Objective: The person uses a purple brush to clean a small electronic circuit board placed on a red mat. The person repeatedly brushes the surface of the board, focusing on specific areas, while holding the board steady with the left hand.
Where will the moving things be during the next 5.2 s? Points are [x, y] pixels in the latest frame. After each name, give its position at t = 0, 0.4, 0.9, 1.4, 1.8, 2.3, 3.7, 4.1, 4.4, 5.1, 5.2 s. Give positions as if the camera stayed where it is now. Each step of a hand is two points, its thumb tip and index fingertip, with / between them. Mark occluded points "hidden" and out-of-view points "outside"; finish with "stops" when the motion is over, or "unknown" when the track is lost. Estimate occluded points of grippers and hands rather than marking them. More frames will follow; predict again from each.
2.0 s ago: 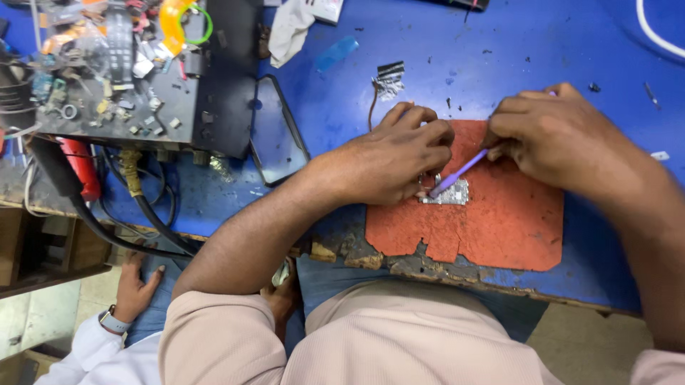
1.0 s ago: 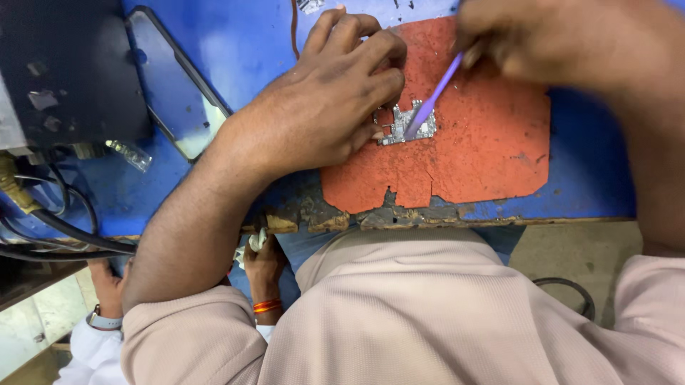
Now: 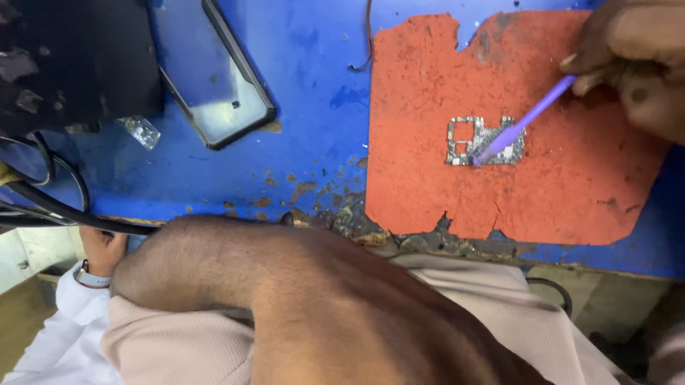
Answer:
purple toothbrush: [530, 115] [534, 123] [620, 51] [558, 63] [552, 78] [534, 87] [550, 73] [517, 93] [488, 103] [483, 104] [497, 104]
left hand: outside [472, 337]/[489, 339] [529, 114]/[540, 106] outside [454, 53]/[466, 50] [456, 100]/[460, 91] [449, 93]/[471, 90] [455, 108]/[479, 97] [451, 111]/[470, 102] [451, 106]/[470, 100] [446, 105]/[469, 97]
right hand: [636, 70]/[579, 67] [588, 74]/[580, 71] [673, 7]/outside [631, 67]/[617, 40] [601, 78]/[624, 43] [587, 101]/[597, 74] [624, 102]/[594, 64] [593, 106]/[564, 82] [573, 120]/[555, 106] [569, 127]/[526, 107] [581, 130]/[546, 108]

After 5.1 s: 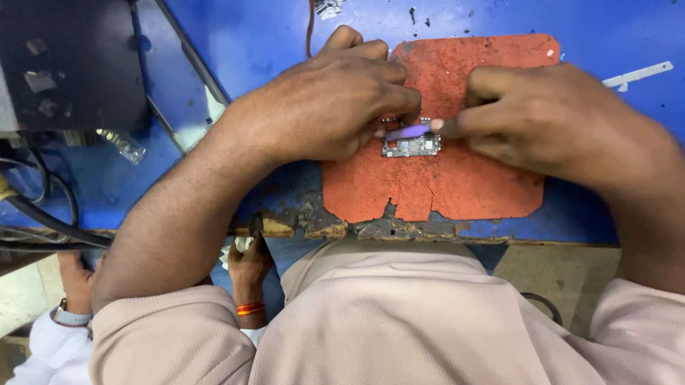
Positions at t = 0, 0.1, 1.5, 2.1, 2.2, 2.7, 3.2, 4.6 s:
purple toothbrush: [415, 130] [425, 129] [448, 116] [428, 128] [435, 129] [408, 130] [453, 111] [437, 114]
left hand: [386, 130]/[400, 125] [383, 130]/[399, 123] [377, 117]/[399, 117] [372, 115]/[391, 115] [370, 115]/[395, 117] [377, 116]/[402, 111] [374, 116]/[397, 114] [369, 116]/[392, 118]
right hand: [481, 143]/[447, 130] [488, 144]/[460, 129] [498, 130]/[471, 108] [481, 140]/[461, 119] [482, 144]/[456, 123] [467, 147]/[442, 129] [505, 118]/[475, 102] [482, 129]/[459, 107]

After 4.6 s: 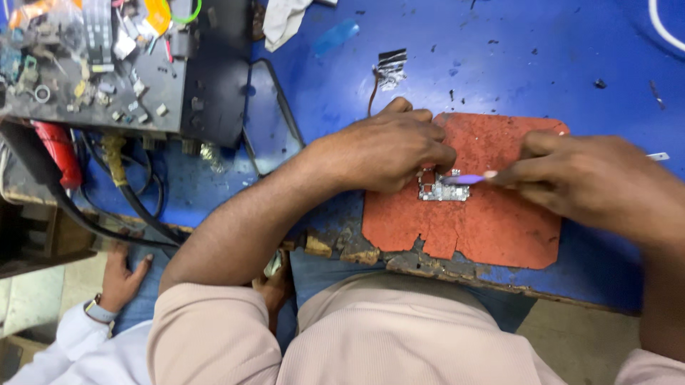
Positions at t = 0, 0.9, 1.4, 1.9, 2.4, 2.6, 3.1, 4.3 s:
purple toothbrush: [472, 179] [438, 190] [468, 201] [449, 194] [467, 184] [445, 183] [468, 184] [445, 188]
right hand: [509, 195]/[491, 175] [488, 207]/[472, 197] [515, 220]/[485, 202] [508, 209]/[474, 193] [512, 199]/[492, 180] [493, 200]/[468, 183] [513, 195]/[494, 182] [503, 204]/[474, 191]

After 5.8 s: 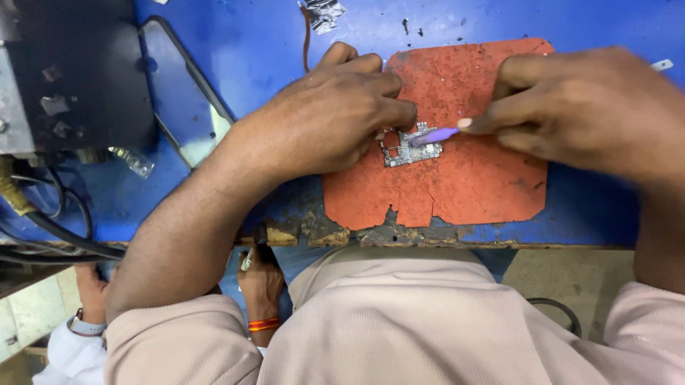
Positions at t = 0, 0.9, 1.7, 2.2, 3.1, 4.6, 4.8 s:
purple toothbrush: [442, 135] [433, 138] [444, 133] [419, 139] [428, 136] [419, 141] [440, 136]
right hand: [498, 136]/[475, 123] [497, 147]/[469, 134] [497, 142]/[469, 123] [482, 153]/[451, 133] [482, 147]/[452, 131] [483, 154]/[450, 135] [495, 147]/[462, 127]

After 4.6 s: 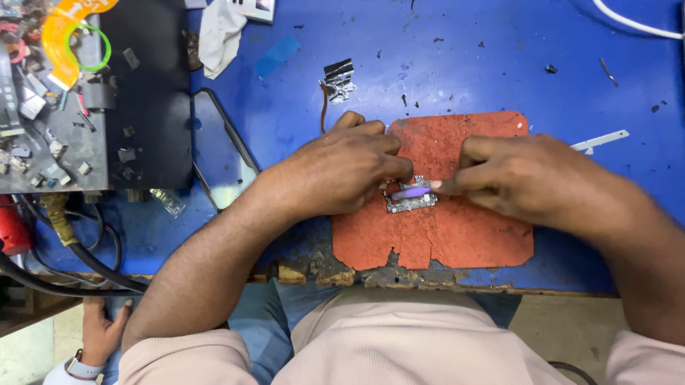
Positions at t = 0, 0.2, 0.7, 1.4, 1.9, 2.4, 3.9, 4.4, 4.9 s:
purple toothbrush: [416, 191] [434, 188] [416, 190] [413, 190] [440, 184] [416, 188] [418, 185] [426, 187] [411, 191]
right hand: [472, 204]/[443, 188] [482, 198]/[454, 181] [465, 204]/[438, 188] [463, 206]/[437, 186] [485, 195]/[458, 173] [465, 200]/[438, 181] [460, 197]/[440, 185] [476, 194]/[446, 180] [463, 201]/[437, 189]

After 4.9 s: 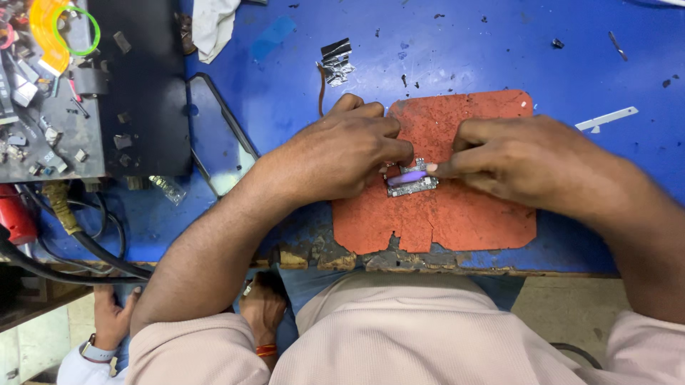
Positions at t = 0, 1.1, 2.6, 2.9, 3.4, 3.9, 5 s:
purple toothbrush: [413, 176] [413, 170] [430, 168] [416, 173] [433, 168] [410, 177] [412, 186]
right hand: [468, 185]/[441, 173] [471, 183]/[446, 166] [474, 178]/[450, 162] [468, 183]/[440, 168] [473, 178]/[447, 163] [460, 193]/[430, 177] [481, 194]/[449, 185]

